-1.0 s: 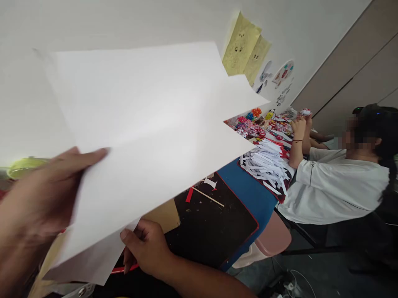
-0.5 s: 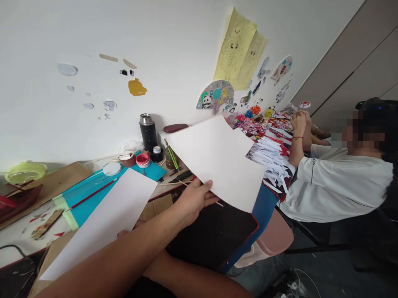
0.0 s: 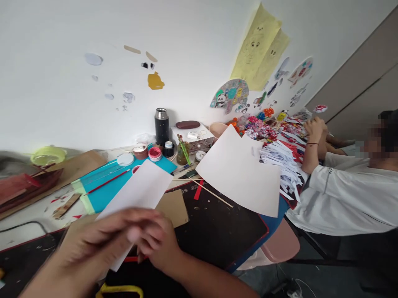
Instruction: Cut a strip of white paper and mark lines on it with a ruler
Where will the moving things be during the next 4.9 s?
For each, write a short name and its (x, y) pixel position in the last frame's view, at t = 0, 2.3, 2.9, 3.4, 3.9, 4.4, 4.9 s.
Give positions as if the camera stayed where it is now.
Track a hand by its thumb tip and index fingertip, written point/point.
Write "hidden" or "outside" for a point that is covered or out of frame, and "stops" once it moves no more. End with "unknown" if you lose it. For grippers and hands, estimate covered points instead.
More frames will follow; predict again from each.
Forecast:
paper strip, red ribbed on one side and white on the other: (136, 203) (78, 203) (99, 203) (99, 210) (95, 214) (84, 214) (89, 219)
left hand: (146, 222)/(157, 215) (21, 226)/(28, 228) (48, 224)/(44, 201) (55, 218)/(65, 203) (56, 219)/(61, 206) (43, 216)/(47, 206) (52, 218)/(56, 206)
right hand: (130, 223)/(136, 233) (137, 181)/(141, 187) (141, 180)/(142, 184) (136, 186)/(137, 191) (140, 181)/(145, 189) (141, 180)/(144, 188) (131, 189)/(140, 197)

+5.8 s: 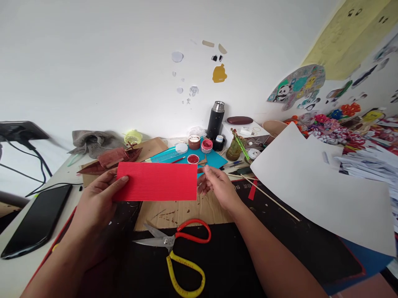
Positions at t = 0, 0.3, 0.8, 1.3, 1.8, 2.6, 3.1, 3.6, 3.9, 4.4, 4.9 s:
paper strip, red ribbed on one side and white on the other: (156, 181) (166, 183) (181, 161) (174, 171) (174, 171) (173, 172) (164, 169) (157, 177) (157, 178) (166, 188) (171, 194)
left hand: (135, 173)/(131, 168) (146, 177)/(143, 171) (144, 178)/(143, 174) (172, 229)/(174, 191) (173, 226)/(176, 188) (172, 220)/(174, 190) (151, 183)/(157, 189) (146, 179)/(146, 185) (146, 179)/(148, 184) (157, 186)/(160, 186) (165, 190)/(167, 187)
right hand: (204, 165)/(198, 176) (195, 173)/(196, 182) (213, 160)/(208, 166) (205, 165)/(202, 173) (205, 166)/(202, 174) (204, 166)/(200, 174) (196, 171)/(196, 180) (190, 177)/(192, 186) (187, 182)/(188, 186) (187, 180)/(190, 190) (183, 187)/(187, 193)

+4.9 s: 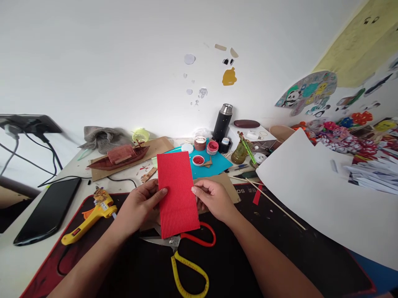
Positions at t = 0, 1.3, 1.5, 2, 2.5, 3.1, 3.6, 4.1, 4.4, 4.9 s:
paper strip, red ribbed on one side and white on the other: (177, 193) (154, 180) (154, 179) (145, 175) (153, 179) (165, 186) (172, 191) (161, 168) (183, 194) (185, 192)
scissors with red and yellow handles: (180, 248) (177, 246) (176, 248) (185, 245) (231, 205) (234, 198) (240, 197) stops
left hand: (173, 188)/(173, 186) (145, 173)/(140, 171) (146, 174)/(140, 171) (137, 171)/(130, 168) (146, 174)/(139, 170) (156, 179)/(153, 176) (164, 184)/(162, 183) (152, 185)/(147, 183) (167, 199)/(169, 186) (162, 183)/(160, 168)
right hand: (189, 187)/(192, 193) (180, 279)/(182, 241) (181, 270)/(181, 240) (191, 267)/(186, 238) (232, 218)/(228, 204) (225, 203)/(222, 202) (185, 177)/(189, 187) (192, 172)/(190, 181) (200, 168)/(194, 183) (193, 177)/(197, 185)

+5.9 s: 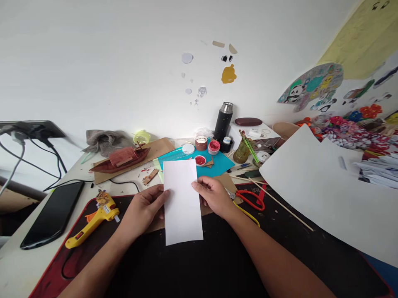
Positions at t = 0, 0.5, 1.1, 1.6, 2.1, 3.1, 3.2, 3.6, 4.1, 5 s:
paper strip, red ribbed on one side and white on the other: (182, 201) (183, 203) (183, 205) (183, 207) (183, 208) (184, 205) (183, 205) (184, 205) (184, 205) (182, 214)
left hand: (175, 191)/(170, 200) (175, 192)/(170, 200) (175, 192)/(171, 201) (175, 192)/(172, 200) (175, 192)/(171, 200) (174, 192)/(172, 198) (174, 191)/(171, 198) (174, 191)/(171, 198) (174, 191)/(171, 197) (168, 186)/(166, 179)

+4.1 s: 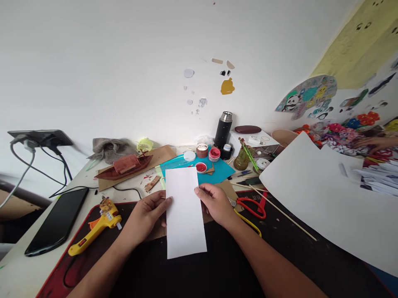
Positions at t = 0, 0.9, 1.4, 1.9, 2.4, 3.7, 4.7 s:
paper strip, red ribbed on one side and white on the other: (185, 212) (184, 221) (180, 227) (185, 239) stops
left hand: (176, 198)/(173, 204) (170, 193)/(168, 186) (168, 193)/(166, 182) (168, 198)/(168, 185) (171, 203)/(173, 196) (156, 190)/(159, 189) (159, 190)/(161, 189)
right hand: (193, 188)/(196, 198) (189, 193)/(195, 203) (192, 190)/(193, 197) (219, 193)/(217, 196) (231, 222)/(225, 218) (184, 172)/(183, 172) (183, 179)/(187, 181)

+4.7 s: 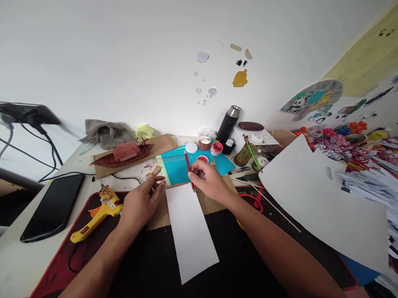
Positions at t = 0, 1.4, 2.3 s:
red pencil: (190, 171) (205, 172) (209, 185)
left hand: (164, 182)/(163, 180) (176, 190)/(174, 183) (167, 182)/(165, 179)
right hand: (189, 173)/(192, 175) (208, 174)/(203, 174) (217, 169)/(211, 181)

